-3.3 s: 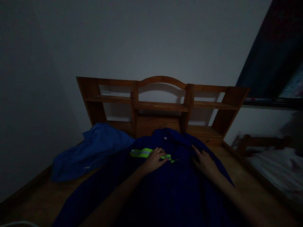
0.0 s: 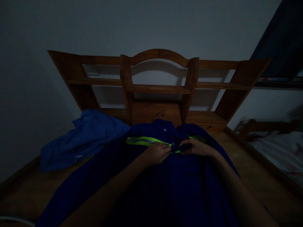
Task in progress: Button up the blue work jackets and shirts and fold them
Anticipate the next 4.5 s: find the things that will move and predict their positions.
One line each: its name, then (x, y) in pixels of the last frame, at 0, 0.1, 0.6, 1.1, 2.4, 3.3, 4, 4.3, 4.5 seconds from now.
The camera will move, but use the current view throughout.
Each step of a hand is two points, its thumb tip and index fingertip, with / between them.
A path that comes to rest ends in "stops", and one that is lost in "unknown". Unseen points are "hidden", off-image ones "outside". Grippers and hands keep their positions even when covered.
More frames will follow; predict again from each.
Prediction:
left hand: (170, 155)/(172, 153) (170, 155)/(171, 152) (168, 149)/(166, 148) (170, 147)/(167, 151) (168, 148)/(167, 146) stops
right hand: (184, 154)/(179, 149) (183, 154)/(179, 149) (176, 149)/(170, 136) (176, 141)/(173, 141) (171, 146)/(171, 144) (172, 146)/(171, 146) stops

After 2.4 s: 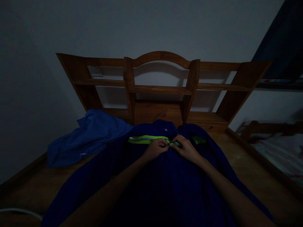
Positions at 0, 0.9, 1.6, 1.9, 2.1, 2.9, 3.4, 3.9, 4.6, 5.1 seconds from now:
dark blue work jacket with reflective stripes: (165, 177) (165, 177) (165, 176) (165, 176) (165, 176) (165, 176) (165, 177) (165, 177) (164, 169) (162, 176)
right hand: (172, 146)/(172, 144) (173, 145)/(172, 145) (174, 143)/(173, 144) (174, 144)/(174, 146) (174, 145)/(174, 146) (173, 144)/(172, 145) (173, 145)/(172, 147) (173, 146)/(172, 147) (205, 146)/(214, 130) (226, 142)/(223, 141)

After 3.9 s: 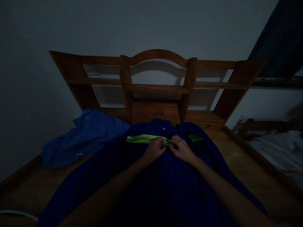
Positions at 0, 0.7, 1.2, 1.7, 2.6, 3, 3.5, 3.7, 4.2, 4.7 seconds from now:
dark blue work jacket with reflective stripes: (162, 175) (162, 167) (160, 174) (160, 155) (159, 151) (157, 152) (157, 156) (157, 157) (156, 158) (157, 159)
right hand: (170, 145)/(169, 146) (202, 144)/(211, 128) (222, 140)/(219, 139) (212, 114)/(212, 116) (167, 139)/(164, 137) (167, 140)/(164, 140) (166, 141)/(163, 141) (166, 142)/(162, 141) (162, 145)/(160, 146) (162, 141)/(162, 142)

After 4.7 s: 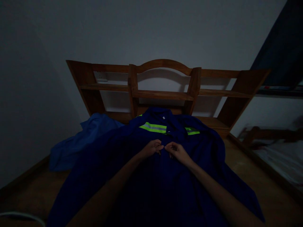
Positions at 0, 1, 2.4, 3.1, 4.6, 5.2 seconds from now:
left hand: (165, 147)/(162, 147) (163, 144)/(162, 143) (164, 144)/(164, 144) (166, 149)/(167, 144) (164, 147)/(162, 142) (164, 150)/(162, 148)

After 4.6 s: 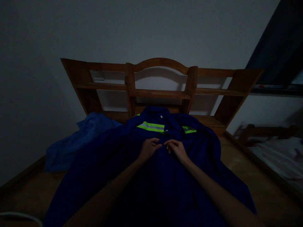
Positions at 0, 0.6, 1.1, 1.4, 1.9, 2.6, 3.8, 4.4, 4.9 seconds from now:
left hand: (161, 145)/(160, 141) (162, 148)/(159, 147) (162, 148)/(158, 148) (162, 148)/(159, 146) (161, 146)/(159, 144) (163, 140)/(162, 142) (161, 146)/(159, 146) (162, 154)/(162, 150) (164, 160)/(166, 151)
right hand: (169, 144)/(165, 144) (169, 144)/(165, 145) (169, 144)/(164, 144) (169, 145)/(164, 145) (169, 144)/(164, 145) (164, 162)/(165, 163) (163, 159)/(161, 151) (164, 150)/(166, 151) (162, 152)/(165, 153)

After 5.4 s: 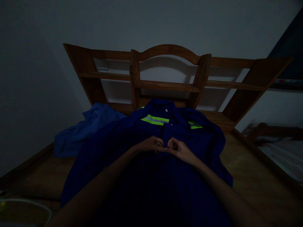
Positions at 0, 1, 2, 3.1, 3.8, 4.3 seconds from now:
left hand: (166, 150)/(164, 150) (163, 143)/(160, 144) (165, 142)/(162, 143) (163, 141)/(169, 140) (164, 141)/(165, 140) (165, 145)/(167, 140)
right hand: (167, 149)/(169, 148) (167, 144)/(168, 145) (166, 145)/(166, 147) (167, 141)/(169, 147) stops

